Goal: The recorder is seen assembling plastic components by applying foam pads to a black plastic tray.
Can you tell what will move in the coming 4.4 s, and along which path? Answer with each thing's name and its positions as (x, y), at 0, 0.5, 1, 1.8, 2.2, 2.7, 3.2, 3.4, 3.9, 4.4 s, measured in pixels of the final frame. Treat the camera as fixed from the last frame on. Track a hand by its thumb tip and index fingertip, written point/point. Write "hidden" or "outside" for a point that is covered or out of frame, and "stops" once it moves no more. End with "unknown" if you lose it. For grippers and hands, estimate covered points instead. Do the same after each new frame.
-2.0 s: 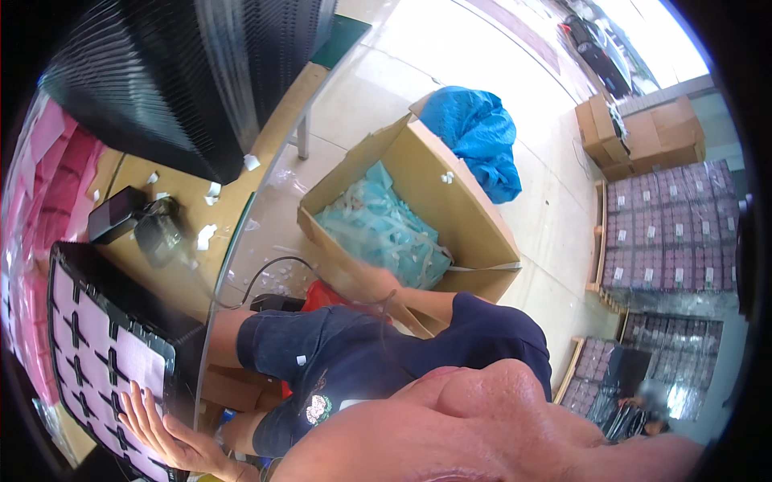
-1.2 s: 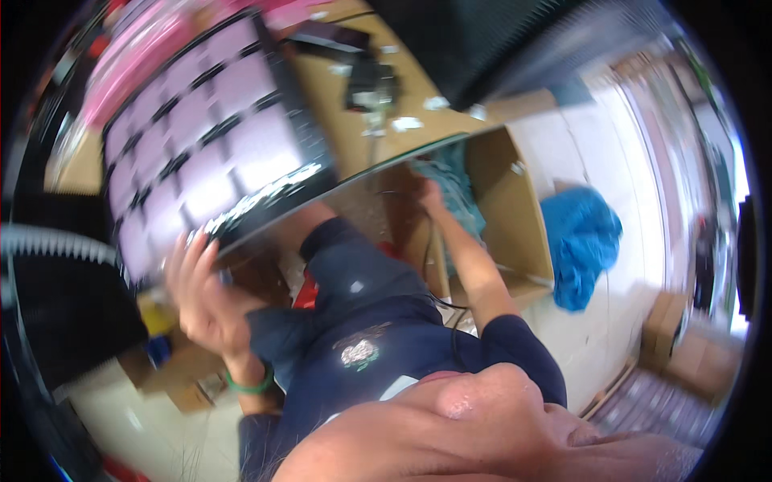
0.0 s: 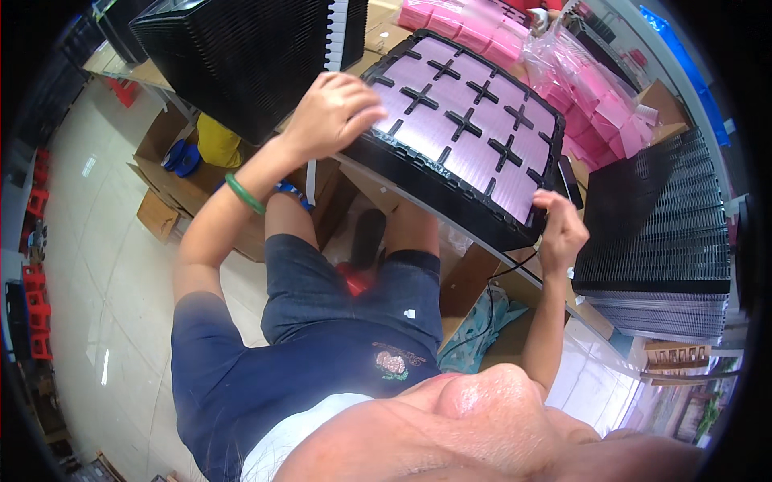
left hand: (380, 120)/(378, 99) (453, 73)/(440, 62) (430, 46)/(422, 29) (368, 102)/(373, 64) (353, 109)/(364, 69) (360, 115)/(369, 74) (424, 61)/(434, 46) (433, 54)/(434, 48) (333, 118)/(348, 106) (345, 111)/(354, 97)
right hand: (554, 200)/(541, 198) (546, 126)/(539, 126) (543, 115)/(563, 99) (520, 206)/(537, 160) (531, 200)/(548, 151) (528, 211)/(541, 153) (538, 128)/(538, 117) (541, 116)/(539, 111) (517, 211)/(511, 209) (521, 211)/(514, 206)

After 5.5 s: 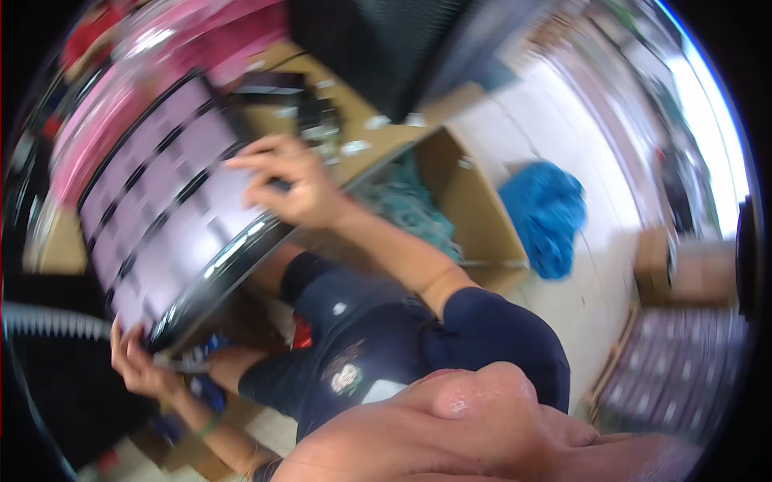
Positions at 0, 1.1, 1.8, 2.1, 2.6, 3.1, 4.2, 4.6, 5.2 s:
black plastic tray with pink foam lining: (175, 211) (144, 197) (36, 341) hidden hidden hidden hidden hidden hidden
long white strip of adhesive tabs: (60, 322) (60, 322) (60, 322) (60, 322) (60, 322) (78, 310) (175, 316) (209, 296) (199, 290)
left hand: (125, 342)/(121, 324) (82, 354)/(77, 331) unknown
right hand: (250, 193)/(230, 168) (321, 139)/(279, 116) unknown

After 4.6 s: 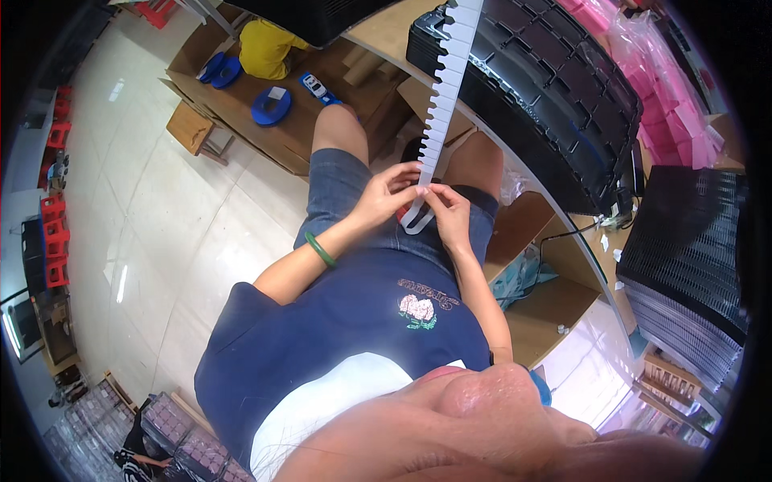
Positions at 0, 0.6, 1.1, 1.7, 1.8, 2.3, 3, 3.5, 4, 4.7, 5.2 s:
long white strip of adhesive tabs: (442, 108) (485, 107) (460, 89) (478, 123) (475, 123) (475, 123) (475, 124) (467, 121) (472, 118) (460, 110) (473, 104)
small white adhesive tab: hidden hidden (590, 182) (586, 170) (586, 169) (585, 170) (615, 220) (586, 170) (584, 173) hidden hidden
left hand: (418, 184)/(423, 178) (438, 184)/(434, 203) (435, 182)/(429, 200) (446, 193)/(439, 211) (445, 194)/(439, 212) (443, 193)/(436, 213) (445, 188)/(444, 204) (440, 195)/(440, 210) (443, 196)/(442, 211) (440, 188)/(445, 200) (442, 193)/(440, 212)
right hand: (425, 193)/(423, 190) (448, 180)/(437, 171) (592, 190)/(591, 186) (596, 170)/(598, 171) (596, 169)/(598, 170) (596, 168)/(599, 168) (623, 226)/(622, 228) (592, 170)/(595, 173) (591, 173)/(594, 175) (615, 270)/(615, 270) (469, 189)/(461, 178)

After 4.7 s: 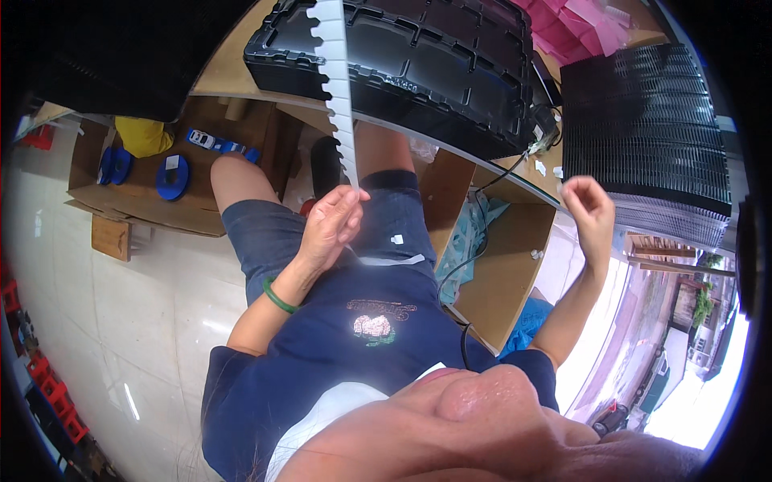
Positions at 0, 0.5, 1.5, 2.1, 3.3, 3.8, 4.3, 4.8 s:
long white strip of adhesive tabs: (340, 108) (348, 100) (300, 111) (295, 111) (325, 92) (331, 89) (328, 88) (347, 99)
small white adhesive tab: hidden (363, 191) (330, 33) (439, 106) hidden hidden hidden hidden
left hand: (354, 195)/(364, 204) (355, 203)/(363, 222) (286, 194)/(296, 211) (286, 192)/(297, 208) (325, 193)/(327, 208) (332, 185)/(332, 200) (331, 190)/(333, 204) (337, 196)/(337, 214)
right hand: (566, 193)/(565, 193) (380, 187)/(368, 179) (333, 21)/(343, 18) (446, 97)/(454, 98) (522, 17)/(521, 17) (516, 17)/(521, 20) (520, 13)/(522, 16) (493, 202)/(474, 189)

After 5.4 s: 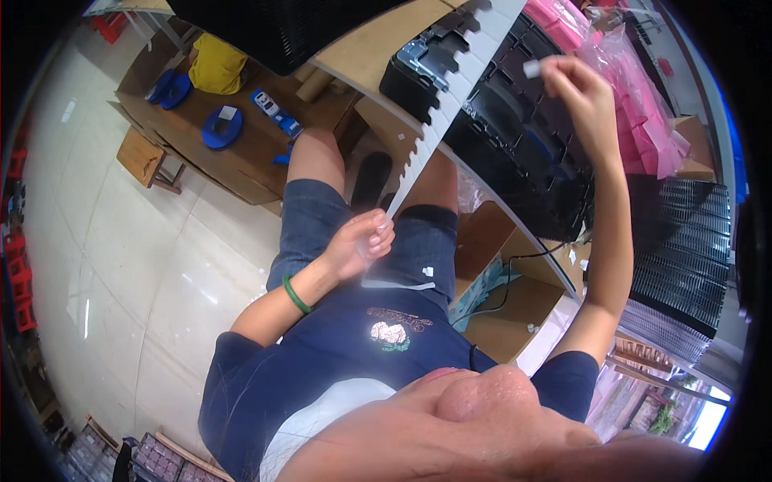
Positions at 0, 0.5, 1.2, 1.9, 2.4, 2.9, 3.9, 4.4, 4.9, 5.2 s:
long white strip of adhesive tabs: (437, 127) (428, 90) (431, 89) (456, 28) (426, 47) (379, 33) outside stops
pink slotted foam sheet: hidden hidden hidden hidden hidden hidden hidden (684, 97) (655, 91) (573, 83)
small white adhesive tab: (531, 69) hidden hidden hidden hidden (497, 4) hidden hidden hidden hidden
left hand: (381, 217)/(372, 234) (368, 198)/(357, 215) (367, 190)/(363, 207) (338, 168)/(334, 182) (324, 164)/(322, 178) (323, 165)/(323, 182) (346, 105)/(331, 77) unknown
right hand: (547, 73)/(542, 69) (516, 13)/(523, 19) (522, 15)/(529, 21) (487, 1)/outside outside (497, 4)/(499, 5) (655, 165)/(656, 161) (707, 116)/(706, 112) (683, 164)/(683, 144) (596, 189)/(595, 167)

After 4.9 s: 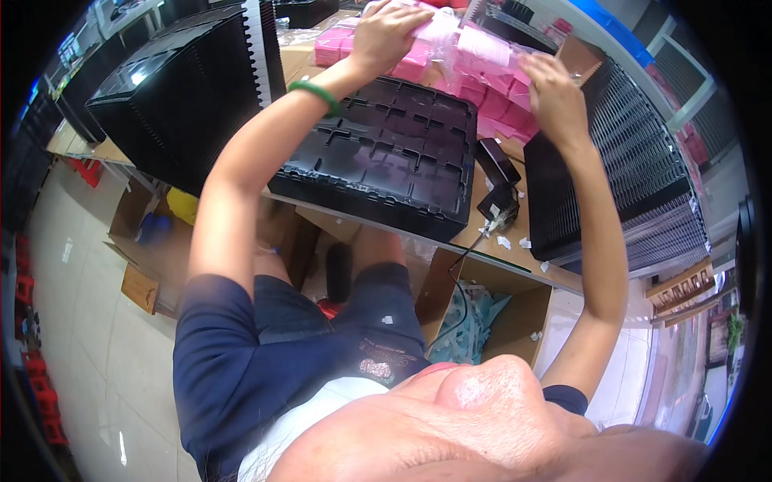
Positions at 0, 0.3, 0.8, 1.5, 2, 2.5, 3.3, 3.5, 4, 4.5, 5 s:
pink slotted foam sheet: (470, 46) (400, 99) (387, 123) (377, 127) (369, 138) (377, 139) stops
left hand: (416, 34)/(427, 17) (338, 111)/(358, 99) (306, 128)/(332, 115) (296, 129)/(317, 112) (275, 150)/(305, 129) (386, 176)/(398, 170) (312, 150)/(318, 145) (305, 150)/(306, 144) (297, 138)/(286, 105) (345, 97)/(314, 73) (358, 90)/(348, 83)
right hand: (532, 78)/(520, 61) (471, 167)/(459, 150) (446, 188)/(436, 171) (441, 191)/(432, 172) (449, 206)/(434, 200) (466, 189)/(451, 182) (458, 197)/(446, 197) (456, 190)/(446, 188) (461, 175)/(486, 143) (456, 120)/(488, 106) (464, 119)/(481, 108)

